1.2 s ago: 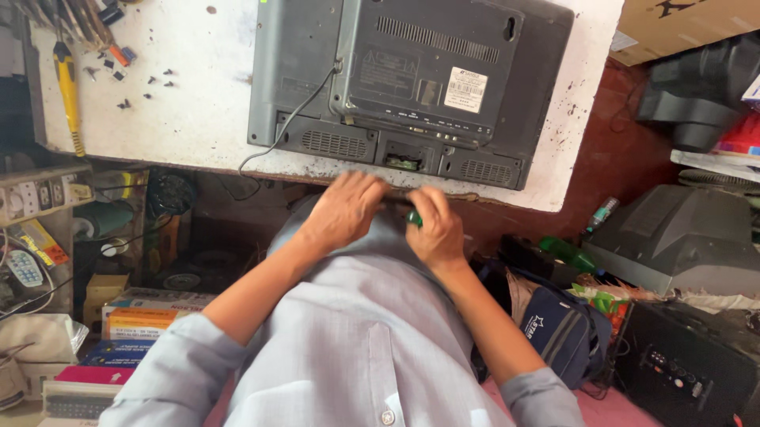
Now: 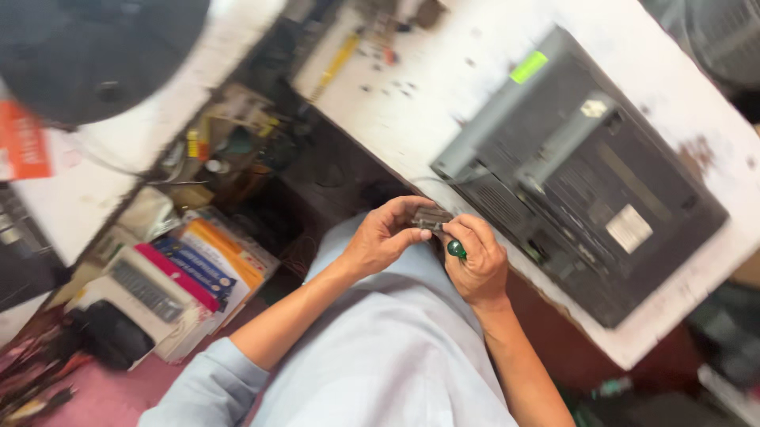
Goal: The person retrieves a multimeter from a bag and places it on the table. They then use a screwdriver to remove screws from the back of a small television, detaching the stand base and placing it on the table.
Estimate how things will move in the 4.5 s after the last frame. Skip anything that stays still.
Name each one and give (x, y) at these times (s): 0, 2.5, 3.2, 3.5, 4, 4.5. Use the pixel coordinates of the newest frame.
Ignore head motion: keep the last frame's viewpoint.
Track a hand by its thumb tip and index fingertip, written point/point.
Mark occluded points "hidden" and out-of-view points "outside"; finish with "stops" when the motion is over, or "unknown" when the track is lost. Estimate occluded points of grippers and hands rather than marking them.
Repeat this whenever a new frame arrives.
green-handled screwdriver: (455, 248) (659, 408) (669, 426) (652, 391) outside outside
right hand: (444, 232)/(446, 224) (675, 411)/(698, 425) (694, 421)/(715, 425) (649, 372)/(661, 370) outside outside

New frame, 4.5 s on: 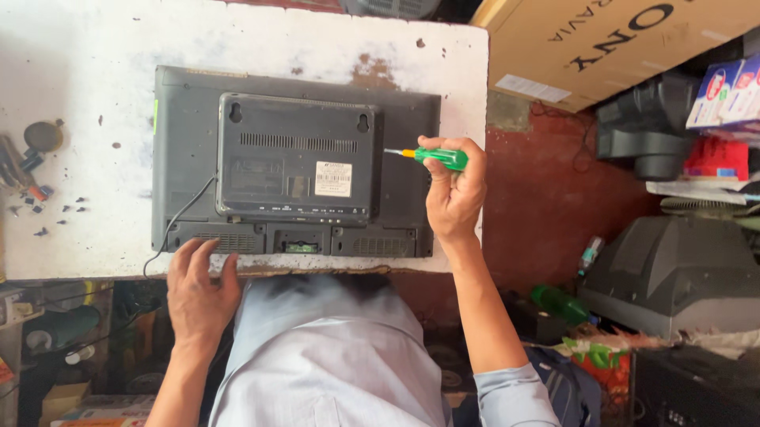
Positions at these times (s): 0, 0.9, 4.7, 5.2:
green-handled screwdriver: (430, 155) (392, 107) hidden hidden
left hand: (232, 255)/(213, 241) (187, 224)/(181, 208) (367, 135)/(362, 120) (375, 133)/(368, 117)
right hand: (430, 156)/(449, 142) (383, 101)/(404, 82) unknown

